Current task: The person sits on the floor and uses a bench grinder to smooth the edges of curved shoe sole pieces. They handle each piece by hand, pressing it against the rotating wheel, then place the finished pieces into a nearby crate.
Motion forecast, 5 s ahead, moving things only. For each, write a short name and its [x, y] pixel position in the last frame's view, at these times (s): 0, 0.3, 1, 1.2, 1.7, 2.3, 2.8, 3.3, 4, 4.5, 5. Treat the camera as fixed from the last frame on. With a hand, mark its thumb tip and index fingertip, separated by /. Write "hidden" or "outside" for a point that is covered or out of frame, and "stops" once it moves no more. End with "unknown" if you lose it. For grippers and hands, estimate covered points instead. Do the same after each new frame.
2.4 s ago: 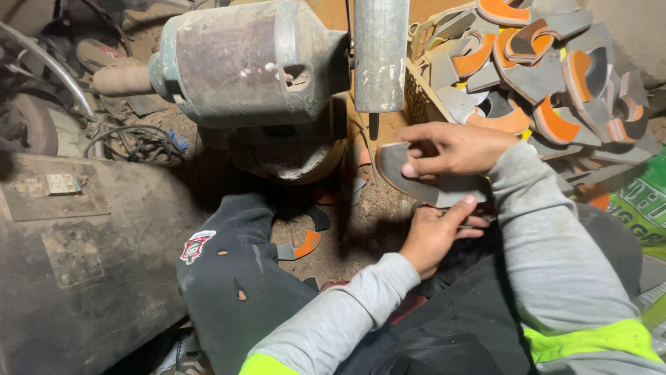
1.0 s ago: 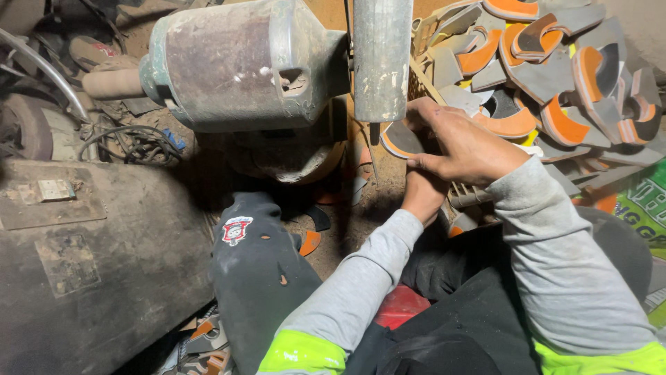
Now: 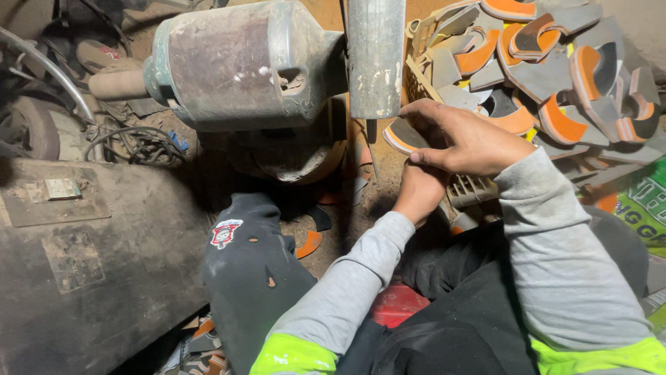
curved grey, black and orange sole piece: [412, 139] [411, 134] [403, 128] [397, 134] [405, 137] [401, 134] [404, 150] [401, 132] [400, 132] [409, 160] [402, 139]
left hand: [451, 158]/[453, 154] [449, 156]/[449, 156] [435, 167]/[441, 162] [429, 176]/[433, 168] [417, 157]/[422, 161] [419, 158]/[422, 158] [431, 191]/[440, 196] [411, 156]/[418, 159] [412, 153]/[424, 163] [428, 209]/[422, 201] [398, 178]/[390, 151]
right hand: [412, 158]/[405, 111] [411, 151]/[405, 105] [393, 137]/[394, 107] [395, 121]/[395, 103] [398, 106]/[406, 106] [396, 101]/[410, 90] [411, 125]/[424, 112] [402, 94]/[415, 87] [394, 95]/[404, 79] [418, 150]/[406, 142] [409, 124]/[431, 115]

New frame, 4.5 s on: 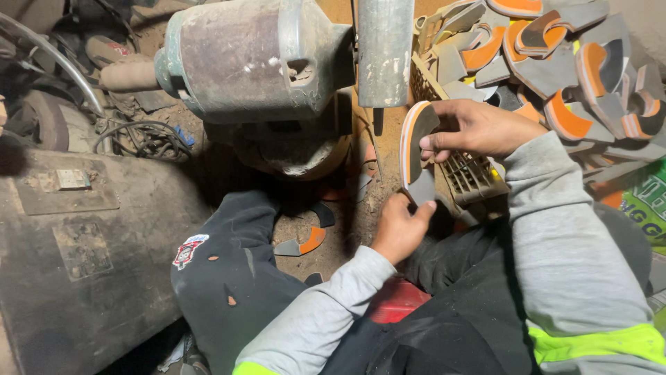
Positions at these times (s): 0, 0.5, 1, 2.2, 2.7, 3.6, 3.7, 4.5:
curved grey, black and orange sole piece: [413, 156] [407, 135] [397, 127] [385, 140] [376, 151] [389, 134] [389, 135] [375, 147]
left hand: [431, 205]/[426, 197] [402, 174]/[395, 147] [393, 162]/[388, 161] [369, 173]/[366, 165] [345, 184]/[346, 186] [386, 163]/[379, 159] [386, 163]/[378, 159] [346, 180]/[352, 181]
right hand: [423, 146]/[411, 138] [414, 120]/[436, 111] [410, 115]/[423, 71] [394, 123]/[414, 85] [388, 144]/[409, 117] [401, 116]/[419, 70] [401, 116]/[419, 69] [389, 137]/[410, 107]

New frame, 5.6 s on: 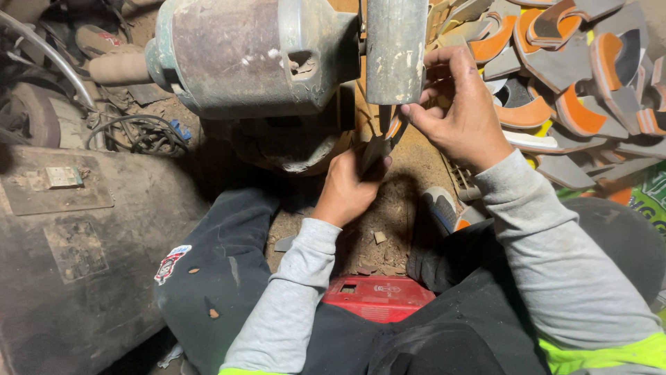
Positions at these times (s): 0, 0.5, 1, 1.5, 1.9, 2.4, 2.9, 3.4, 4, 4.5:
curved grey, black and orange sole piece: [391, 130] [376, 144] [375, 157] [394, 160] [389, 140] [386, 141] [372, 159] [383, 151] [392, 139] [373, 151]
left hand: [386, 163]/[377, 153] [352, 173]/[348, 179] [345, 187]/[343, 177] [370, 172]/[372, 161] [362, 143]/[367, 135] [353, 146]/[357, 134] [337, 154]/[338, 149] [348, 149]/[353, 140] [360, 147]/[373, 141] [341, 147]/[352, 146]
right hand: [406, 108]/[425, 64] [393, 133]/[417, 104] [402, 154]/[412, 131] [429, 123]/[435, 111] [421, 95]/[426, 103] [413, 94]/[412, 100] [401, 136]/[404, 136] [425, 121]/[431, 127] [429, 89]/[437, 96] [409, 117]/[405, 110]

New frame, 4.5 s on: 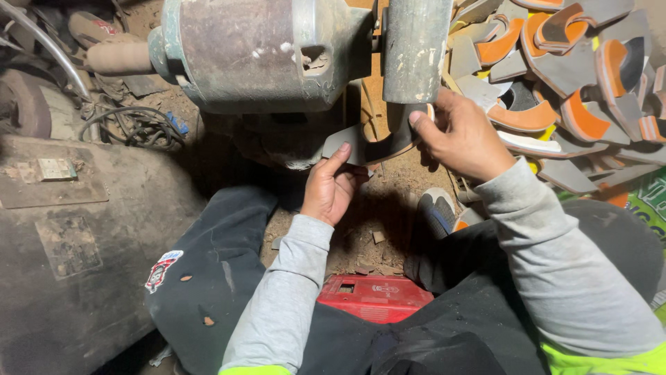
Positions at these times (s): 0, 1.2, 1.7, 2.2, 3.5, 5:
curved grey, black and orange sole piece: [377, 150] [395, 140] [396, 137] [377, 149] [395, 136] [391, 138]
left hand: [344, 145]/[355, 145] [366, 147]/[382, 147] [369, 145]/[386, 150] [349, 149]/[360, 146] [371, 146]/[383, 143] [368, 149]/[377, 137]
right hand: [415, 117]/[411, 110] [439, 98]/[449, 107] [440, 87]/[444, 92] [415, 111]/[421, 117] [435, 96]/[442, 101] [434, 109]/[442, 101]

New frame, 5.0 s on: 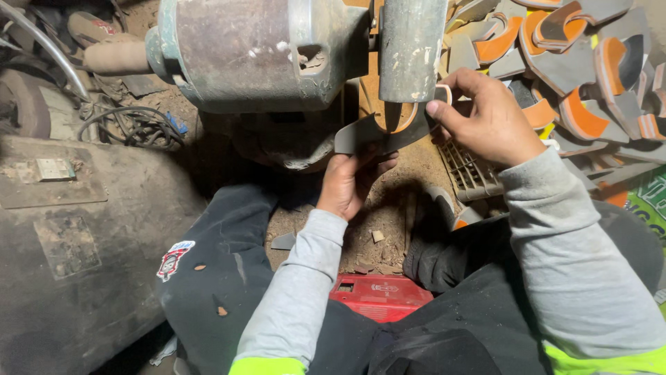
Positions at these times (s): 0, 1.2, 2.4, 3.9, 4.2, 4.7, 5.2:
curved grey, black and orange sole piece: [389, 138] [366, 153] [368, 157] [382, 149] [391, 138] [395, 139] [381, 139]
left hand: [366, 149]/[375, 136] [344, 172]/[345, 147] [334, 151]/[339, 145] [356, 155]/[359, 137] [363, 147]/[379, 139] [368, 147]/[384, 139] [354, 148]/[368, 140]
right hand: [433, 108]/[440, 100] [406, 162]/[405, 148] [402, 148]/[405, 142] [431, 126]/[436, 121] [431, 97]/[439, 104] [437, 91]/[439, 95] [417, 102]/[417, 101]

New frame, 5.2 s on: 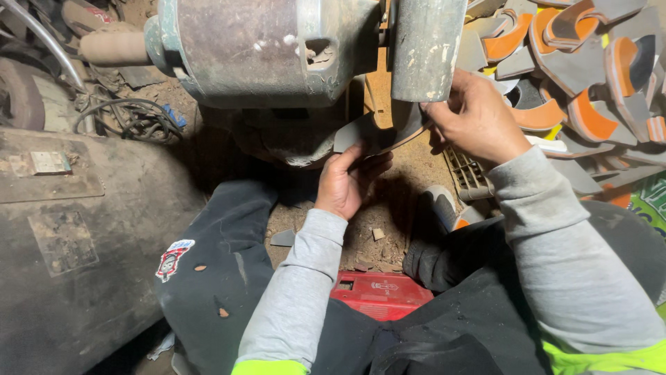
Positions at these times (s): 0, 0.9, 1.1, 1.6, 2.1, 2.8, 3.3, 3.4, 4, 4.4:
curved grey, black and orange sole piece: [385, 136] [398, 132] [397, 133] [386, 137] [389, 145] [399, 132] [393, 133] [386, 137] [377, 149] [397, 131]
left hand: [357, 145]/[371, 137] [375, 144]/[387, 137] [377, 142]/[389, 136] [360, 145]/[373, 138] [360, 152]/[361, 133] [377, 140]/[390, 133] [365, 142]/[380, 136] [360, 145]/[374, 137] [348, 159]/[346, 140] [372, 138]/[384, 132]
right hand: [423, 99]/[422, 98] [439, 87]/[447, 92] [437, 82]/[445, 88] [425, 99]/[424, 94] [436, 129]/[436, 127] [444, 83]/[450, 86] [431, 88]/[432, 91] [425, 98]/[422, 94] [416, 151]/[418, 145] [445, 95]/[450, 106]

